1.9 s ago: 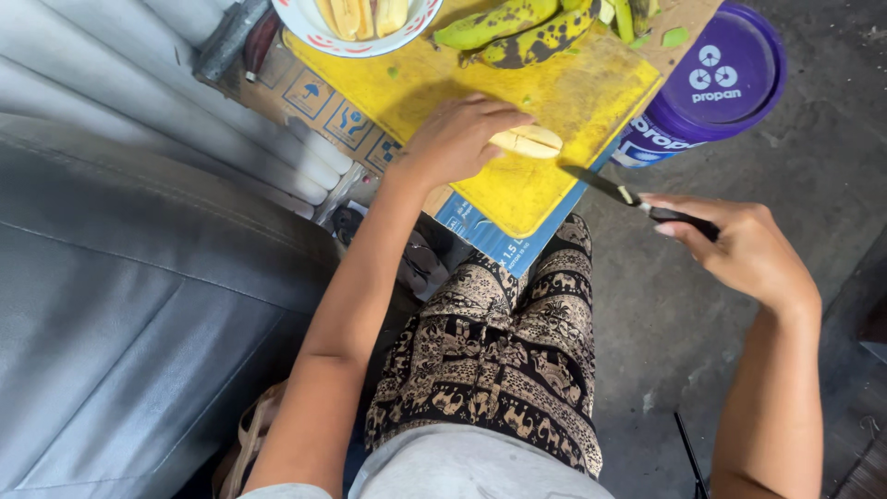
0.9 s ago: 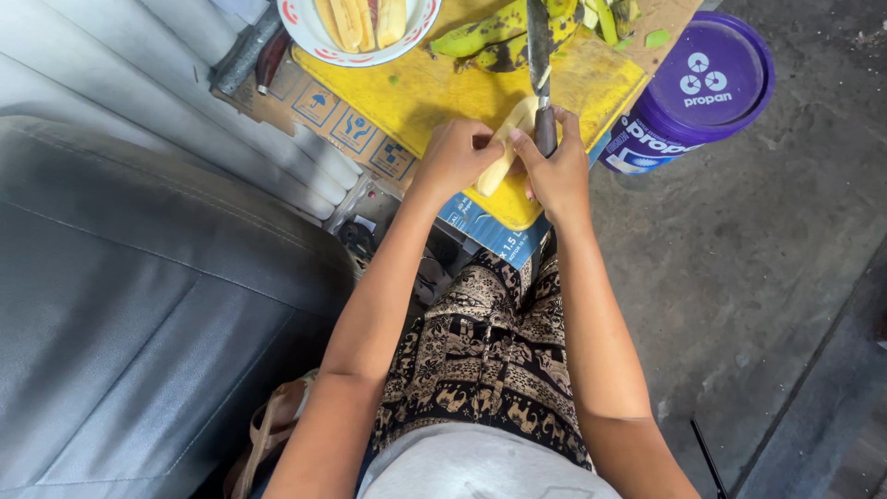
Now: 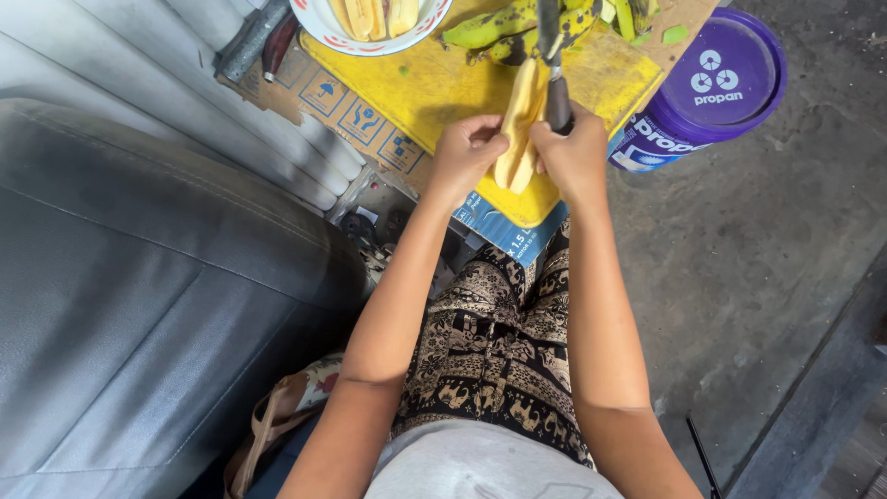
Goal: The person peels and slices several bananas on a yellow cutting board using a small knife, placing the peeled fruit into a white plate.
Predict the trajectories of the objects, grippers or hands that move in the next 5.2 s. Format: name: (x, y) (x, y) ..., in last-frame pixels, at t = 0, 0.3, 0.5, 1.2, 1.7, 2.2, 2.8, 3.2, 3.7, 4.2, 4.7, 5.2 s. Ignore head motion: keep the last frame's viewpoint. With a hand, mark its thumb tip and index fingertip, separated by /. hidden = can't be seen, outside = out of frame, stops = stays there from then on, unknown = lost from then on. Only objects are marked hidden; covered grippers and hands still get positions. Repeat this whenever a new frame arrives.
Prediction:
small dark-handled knife: (554, 62) (576, 68) (571, 70) (583, 100) (552, 170) (548, 170) (652, 120) (636, 107) (668, 104) (601, 83) (579, 106) (570, 104)
thick peeled banana piece: (514, 125) (517, 121) (514, 129) (521, 135) (527, 135) (527, 136) (529, 140) (516, 127) (516, 127) (516, 127) (516, 127) (539, 133)
thin peeled banana slice: (531, 132) (542, 129) (538, 138) (553, 131) (553, 131) (553, 131) (553, 131) (559, 146) (584, 74) outside outside outside
left hand: (511, 136)/(514, 122) (509, 134)/(512, 116) (519, 140)/(508, 115) (526, 109)/(509, 73) (529, 115)/(511, 88) (530, 117)/(510, 87) (530, 90)/(519, 67) (563, 131)/(546, 111) (588, 89)/(578, 68) outside (429, 32)/(423, 15) (540, 147)/(525, 104)
right hand: (538, 124)/(539, 126) (550, 109)/(547, 115) (542, 114)/(546, 125) (584, 145)/(595, 125) (548, 220)/(569, 186) (546, 210)/(558, 180) (650, 173)/(685, 138) (633, 156)/(658, 130) (645, 154)/(673, 133) (591, 139)/(617, 111) (570, 155)/(596, 127) (565, 145)/(600, 116)

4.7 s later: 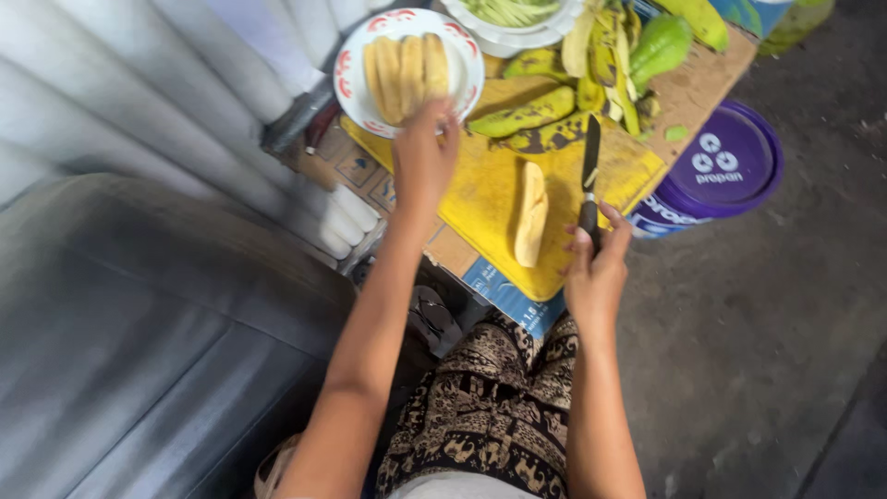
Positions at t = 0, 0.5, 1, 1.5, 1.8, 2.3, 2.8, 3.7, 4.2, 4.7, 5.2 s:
small dark-handled knife: (589, 191) (581, 191) (611, 223) (617, 230) (607, 234) (607, 233) (602, 240) (590, 209) (583, 200) (578, 215) (588, 228)
thick peeled banana piece: (532, 213) (552, 217) (570, 225) (576, 214) (545, 198) (531, 199) (525, 191) (530, 191) (533, 190) (530, 194) (534, 199)
left hand: (452, 120)/(447, 106) (552, 224)/(538, 185) (565, 228)/(552, 181) (579, 243)/(556, 183) (513, 214)/(542, 175) (503, 213)/(512, 175) (503, 194)/(522, 172) (511, 185)/(525, 167) (508, 182)/(525, 167) (508, 185)/(521, 169) (511, 189)/(521, 171)
right hand: (581, 235)/(605, 210) (576, 228)/(609, 203) (610, 261)/(624, 238) (631, 266)/(629, 249) (625, 268)/(620, 252) (621, 276)/(625, 253) (636, 268)/(612, 243) (632, 229)/(611, 207) (625, 209)/(603, 190) (611, 238)/(592, 212) (614, 250)/(599, 221)

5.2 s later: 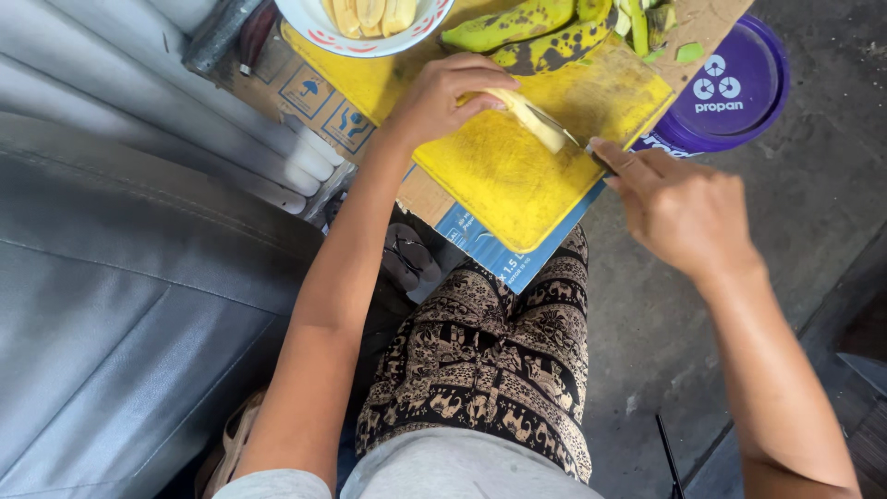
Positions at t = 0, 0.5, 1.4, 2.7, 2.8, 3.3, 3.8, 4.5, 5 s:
small dark-handled knife: (588, 151) (595, 151) (591, 180) (563, 50) (571, 50) (635, 74) (655, 88) (632, 122) (542, 153)
thick peeled banana piece: (528, 115) (521, 124) (524, 132) outside outside outside stops
yellow banana with black spots: (554, 50) (554, 50) (554, 50) (554, 50) (554, 50) (554, 50) (560, 30) (508, 49) (457, 100)
left hand: (500, 107)/(512, 83) (503, 117)/(515, 98) (501, 123)/(513, 103) outside (335, 0)/outside (520, 49)/(540, 10) (564, 59)/(562, 15) (499, 19)/(514, 24) (467, 108)/(437, 81)
right hand: (615, 176)/(601, 143) (634, 179)/(609, 143) (623, 224)/(610, 181) (563, 106)/(577, 67) (567, 104)/(583, 69) (610, 115)/(633, 94) (631, 129)/(650, 110) (613, 154)/(625, 136) (538, 193)/(554, 139)

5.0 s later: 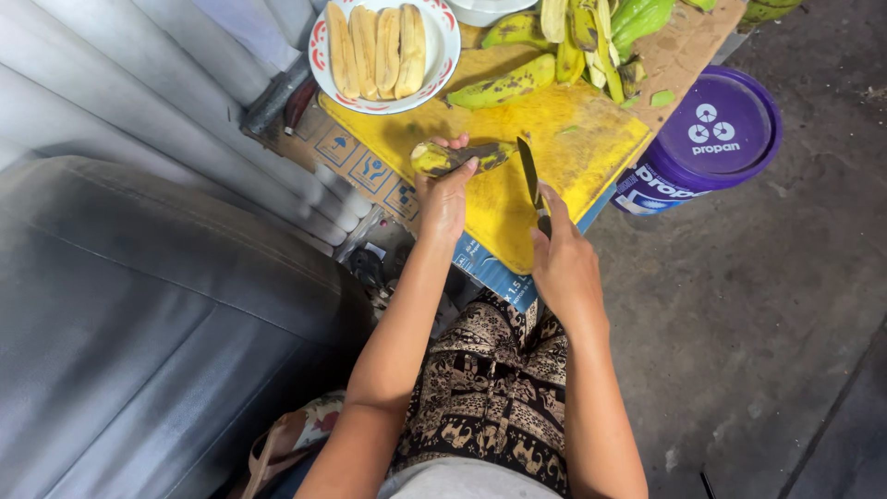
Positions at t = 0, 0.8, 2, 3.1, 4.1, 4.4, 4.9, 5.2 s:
small dark-handled knife: (538, 201) (528, 189) (564, 171) (508, 163) (481, 168) (491, 166) (480, 161) (479, 173)
yellow banana with black spots: (463, 158) (467, 159) (477, 143) (464, 133) (450, 122) stops
left hand: (473, 164)/(446, 142) (468, 167)/(426, 125) (483, 157)/(476, 118) (466, 140)/(456, 101) (441, 113)/(433, 78) stops
right hand: (536, 236)/(548, 189) (532, 216)/(536, 184) (547, 184)/(569, 161) (515, 206)/(513, 148) (494, 213)/(484, 164) (502, 205)/(496, 154) (488, 201)/(486, 149) (492, 210)/(482, 158)

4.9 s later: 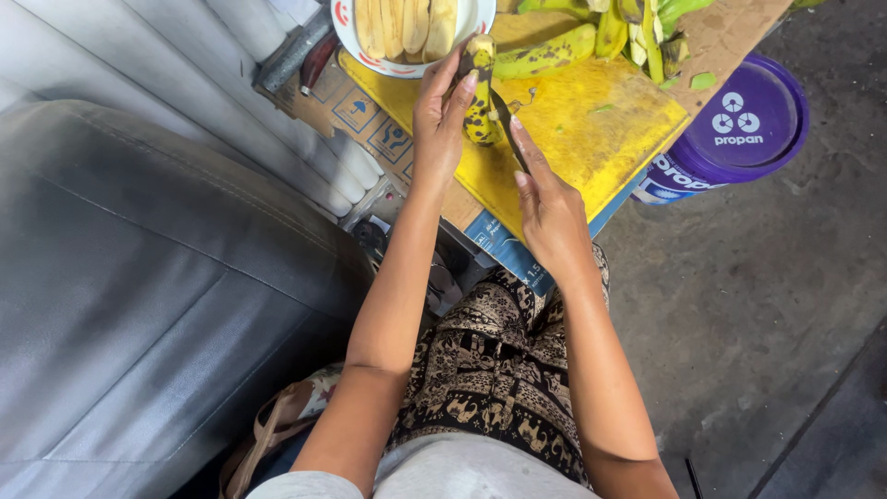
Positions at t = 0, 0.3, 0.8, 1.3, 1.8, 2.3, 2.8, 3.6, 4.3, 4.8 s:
small dark-handled knife: (513, 136) (510, 149) (512, 151) (517, 161) (554, 134) (537, 145) (540, 137) (576, 105) (580, 104) (601, 105)
yellow banana with black spots: (478, 91) (476, 92) (477, 87) (475, 88) (496, 111) (505, 131) (513, 129) (523, 128) (529, 129) (533, 143)
left hand: (471, 80)/(465, 45) (468, 79)/(463, 44) (468, 69)/(465, 37) (466, 66)/(462, 35) (490, 93)/(483, 63) (491, 108)/(491, 87) (495, 109)/(510, 109) (520, 128)/(516, 108) (527, 133)/(521, 109) (523, 127)/(532, 105)
right hand: (516, 178)/(520, 124) (520, 188)/(514, 133) (531, 197)/(518, 145) (546, 212)/(531, 168) (510, 144)/(522, 136) (521, 152)/(534, 157) (533, 152)/(545, 152) (543, 116)/(547, 102) (545, 118)/(556, 106) (566, 111)/(572, 107)

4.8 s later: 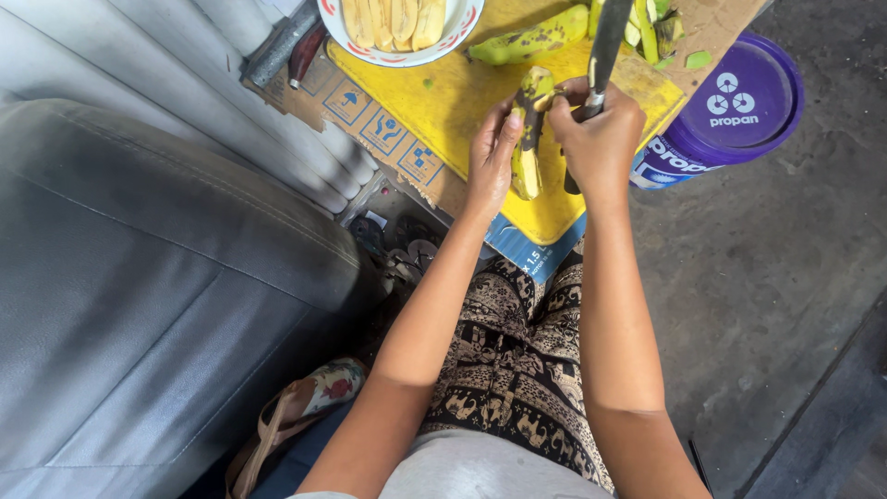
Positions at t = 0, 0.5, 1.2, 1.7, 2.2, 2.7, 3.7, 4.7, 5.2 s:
small dark-handled knife: (596, 90) (584, 89) (526, 130) (534, 118) (622, 69) (562, 85) (616, 93) (603, 94) (617, 92)
yellow banana with black spots: (528, 132) (526, 121) (517, 112) (519, 119) (527, 120) (535, 130) (529, 128) (534, 131) (538, 125)
left hand: (517, 116)/(525, 93) (513, 115)/(517, 85) (493, 106)/(507, 87) (498, 104)/(514, 91) (507, 103)/(524, 82) (522, 110)/(528, 89) (515, 114)/(523, 83) (528, 132)/(523, 94) (526, 101)/(537, 80)
right hand: (560, 97)/(566, 94) (573, 118)/(574, 102) (549, 155)/(534, 93) (551, 144)/(538, 96) (618, 103)/(632, 44) (572, 121)/(581, 56) (593, 90)/(597, 72) (566, 81)/(559, 91) (581, 73)/(579, 89)

